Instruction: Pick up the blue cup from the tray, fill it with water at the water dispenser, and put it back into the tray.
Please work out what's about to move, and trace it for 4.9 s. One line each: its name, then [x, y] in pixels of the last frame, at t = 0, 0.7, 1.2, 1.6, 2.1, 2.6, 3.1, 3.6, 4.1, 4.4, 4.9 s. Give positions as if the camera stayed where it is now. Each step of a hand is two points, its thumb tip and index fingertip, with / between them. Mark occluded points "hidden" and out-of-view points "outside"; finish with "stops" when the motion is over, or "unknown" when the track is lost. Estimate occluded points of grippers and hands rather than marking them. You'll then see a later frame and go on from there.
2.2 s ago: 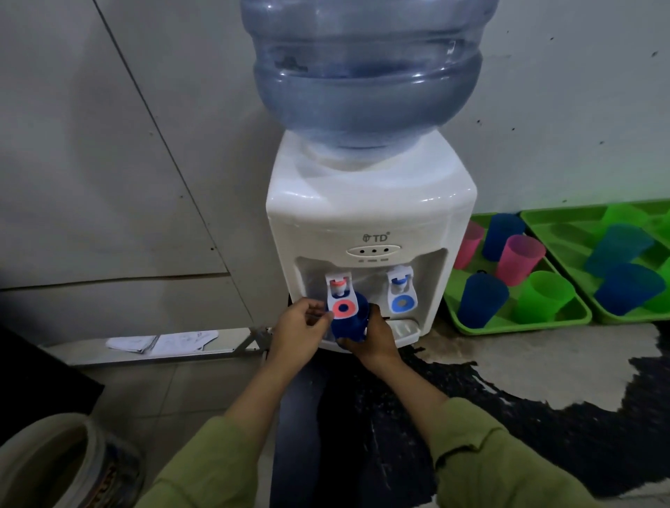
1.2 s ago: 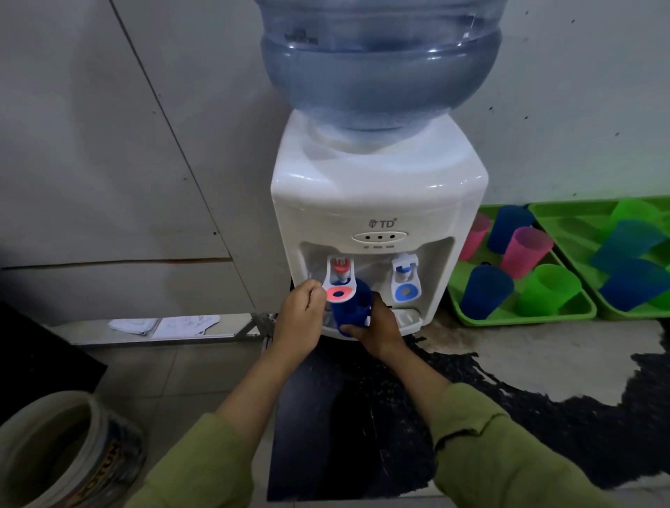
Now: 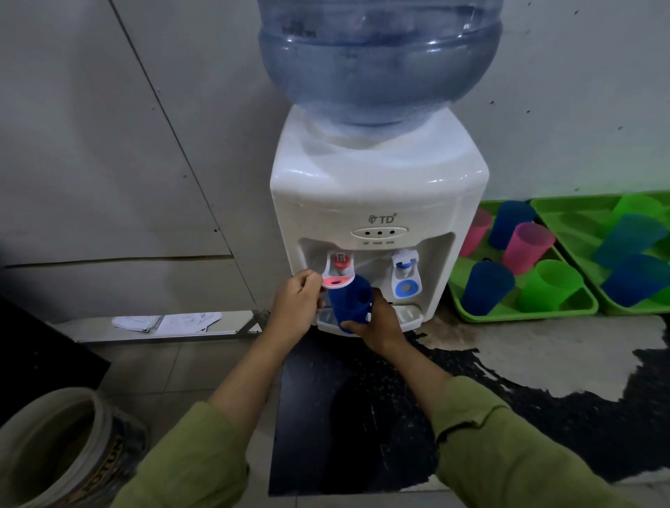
blue plastic cup: [351, 302] [350, 302] [350, 302] [351, 306] [354, 308] [354, 309] [387, 336] [573, 356] outside outside [629, 177]
red dispenser tap lever: [337, 280] [337, 280] [338, 281] [341, 290] [344, 297] [345, 291] stops
left hand: [315, 273]/[325, 291] [317, 275]/[324, 291] [318, 275]/[326, 290] [324, 285]/[333, 295] [331, 291]/[329, 305] [332, 288]/[329, 299] [346, 321]/[345, 324] [490, 358]/[486, 362] [620, 256]/[614, 255] [633, 222]/[628, 225] [601, 245]/[583, 231]
right hand: [340, 325]/[358, 294] [340, 324]/[359, 293] [338, 325]/[357, 293] [338, 326]/[357, 291] [339, 325]/[358, 292] [341, 327]/[359, 294] [377, 364]/[394, 330] [555, 382]/[566, 333] [665, 260]/outside [659, 204]/outside [618, 194]/[624, 167]

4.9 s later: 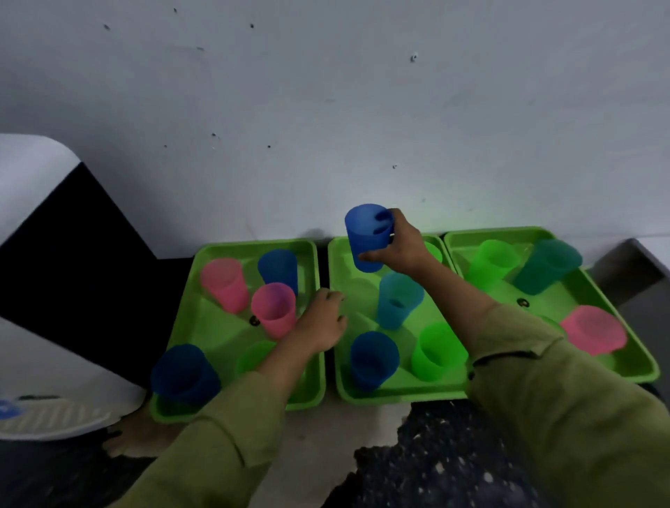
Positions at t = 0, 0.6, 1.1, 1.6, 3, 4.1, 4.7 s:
blue plastic cup: [368, 237] [357, 255] [360, 262] [362, 269] stops
blue plastic cup: [278, 269] [278, 269] [278, 269] [278, 269] [281, 259] [144, 383] outside
left hand: [346, 315]/[343, 293] [336, 322]/[335, 289] [332, 323]/[335, 289] [324, 295]/[324, 273] [216, 286]/[221, 263] [146, 424]/[115, 365] outside
right hand: [360, 256]/[379, 220] [358, 273]/[364, 242] [361, 278]/[369, 246] [336, 259]/[343, 226] [298, 248]/[297, 239] [155, 342]/[169, 333] [16, 384]/[28, 332]

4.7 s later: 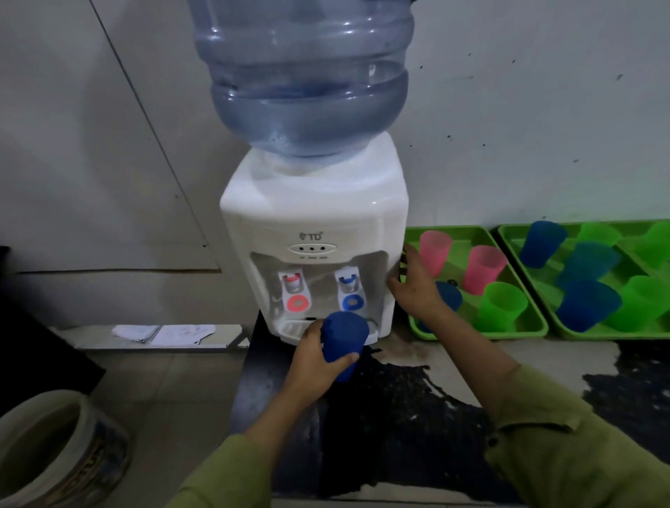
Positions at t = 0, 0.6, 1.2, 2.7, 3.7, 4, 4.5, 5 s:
blue plastic cup: [343, 342] [306, 327] [301, 319] [302, 314] [301, 314] [302, 314] [305, 319] [305, 319]
red dispenser tap lever: [297, 301] [297, 301] [297, 301] [283, 291] [282, 290] [285, 294] [290, 307] [297, 302]
left hand: [359, 354]/[338, 320] [318, 331]/[300, 310] [310, 333]/[294, 302] [261, 284]/[270, 301] [270, 283]/[274, 296] [272, 287]/[274, 301] [278, 300]/[275, 308] [285, 298]/[284, 306]
right hand: [388, 275]/[391, 244] [385, 283]/[392, 253] [372, 338]/[383, 324] [292, 334]/[312, 303] stops

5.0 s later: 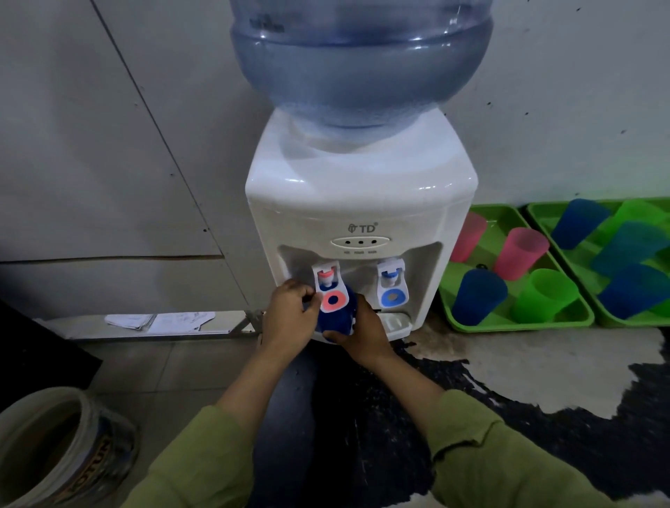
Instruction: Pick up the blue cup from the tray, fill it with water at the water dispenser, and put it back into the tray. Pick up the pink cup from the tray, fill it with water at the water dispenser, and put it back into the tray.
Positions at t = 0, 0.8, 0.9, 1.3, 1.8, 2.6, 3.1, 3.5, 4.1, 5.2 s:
blue plastic cup: [338, 316] [371, 341] [388, 345] [482, 328] [557, 224] [527, 208] [511, 218] [516, 220] [515, 226] [515, 226]
pink plastic cup: [520, 253] [520, 253] [520, 253] [520, 253] [520, 253] [520, 253] [520, 253] [520, 253] [522, 250] [508, 269]
left hand: [317, 294]/[316, 303] [327, 340]/[330, 341] [343, 345]/[345, 347] [427, 341]/[427, 338] [488, 323]/[454, 288] [500, 322]/[457, 281] [499, 321]/[455, 281] [501, 319]/[459, 278] [510, 281]/[478, 251] [418, 323]/[417, 302]
right hand: [323, 333]/[342, 293] [357, 371]/[379, 333] [375, 375]/[396, 334] [467, 350]/[493, 311] [546, 241]/[571, 215] [523, 215]/[539, 199] [512, 231]/[518, 219] [524, 236]/[529, 220] [524, 249]/[534, 231] [499, 280]/[524, 238]

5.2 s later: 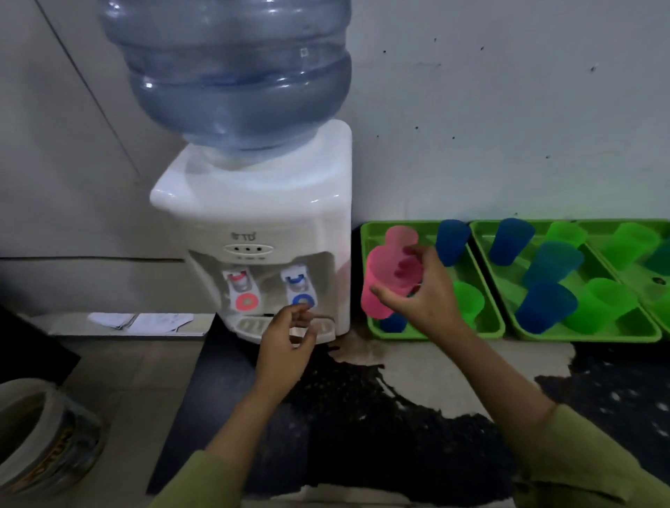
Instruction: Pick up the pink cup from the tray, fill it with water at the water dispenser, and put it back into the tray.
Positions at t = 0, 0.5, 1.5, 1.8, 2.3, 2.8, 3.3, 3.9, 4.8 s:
pink plastic cup: [389, 280] [321, 343] [305, 320] stops
blue dispenser tap lever: [303, 300] [303, 300] [303, 300] [301, 300] [303, 309] [312, 288] [312, 288] [310, 289] [309, 304]
left hand: [314, 326]/[312, 306] [265, 327]/[266, 312] [294, 339]/[283, 307] [307, 329]/[298, 298] [309, 329]/[294, 298] [309, 329]/[291, 294] [310, 329]/[291, 296] stops
right hand: [369, 288]/[401, 252] [295, 359]/[332, 319] [305, 319]/[319, 299] [316, 293]/[320, 287] [317, 305]/[319, 311] [325, 276]/[325, 287] [325, 275]/[326, 286] [322, 277]/[323, 288] [324, 297]/[325, 306]

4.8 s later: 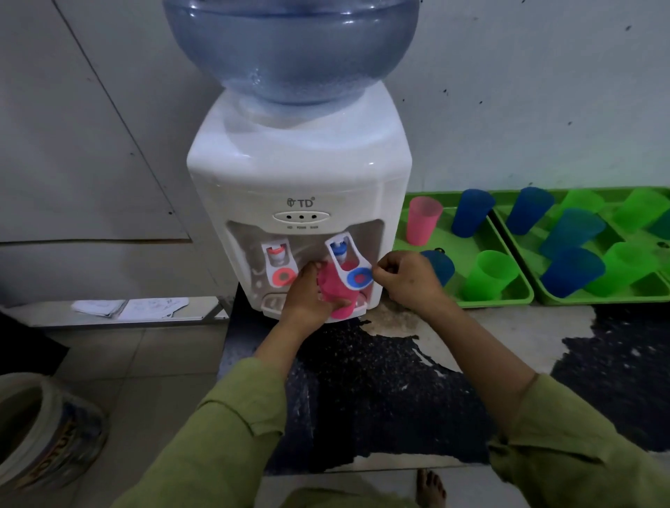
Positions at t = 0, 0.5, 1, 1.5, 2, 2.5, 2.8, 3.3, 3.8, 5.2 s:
pink plastic cup: [340, 290] [339, 291] [340, 301] [359, 337] [470, 230] [467, 226] [456, 238] [454, 243] stops
pink plastic cup: [423, 220] [423, 220] [423, 220] [423, 220] [423, 220] [423, 220] [423, 220] [423, 220] [425, 218] [450, 231]
blue dispenser tap lever: [358, 275] [343, 273] stops
left hand: [353, 303]/[329, 273] [349, 302]/[328, 272] [358, 315]/[329, 280] [378, 350]/[349, 310] [499, 237]/[456, 203] [489, 230]/[459, 199] [472, 245]/[447, 214] [469, 248]/[442, 216] [446, 202]/[412, 189] [483, 238]/[444, 192]
right hand: [373, 267]/[374, 277] [359, 270]/[359, 274] [369, 282]/[372, 285] [405, 286]/[410, 291] [513, 197]/[507, 207] [504, 223]/[500, 226] [503, 239]/[494, 235] [500, 240]/[494, 240] [497, 238]/[493, 239] [473, 222]/[471, 217]

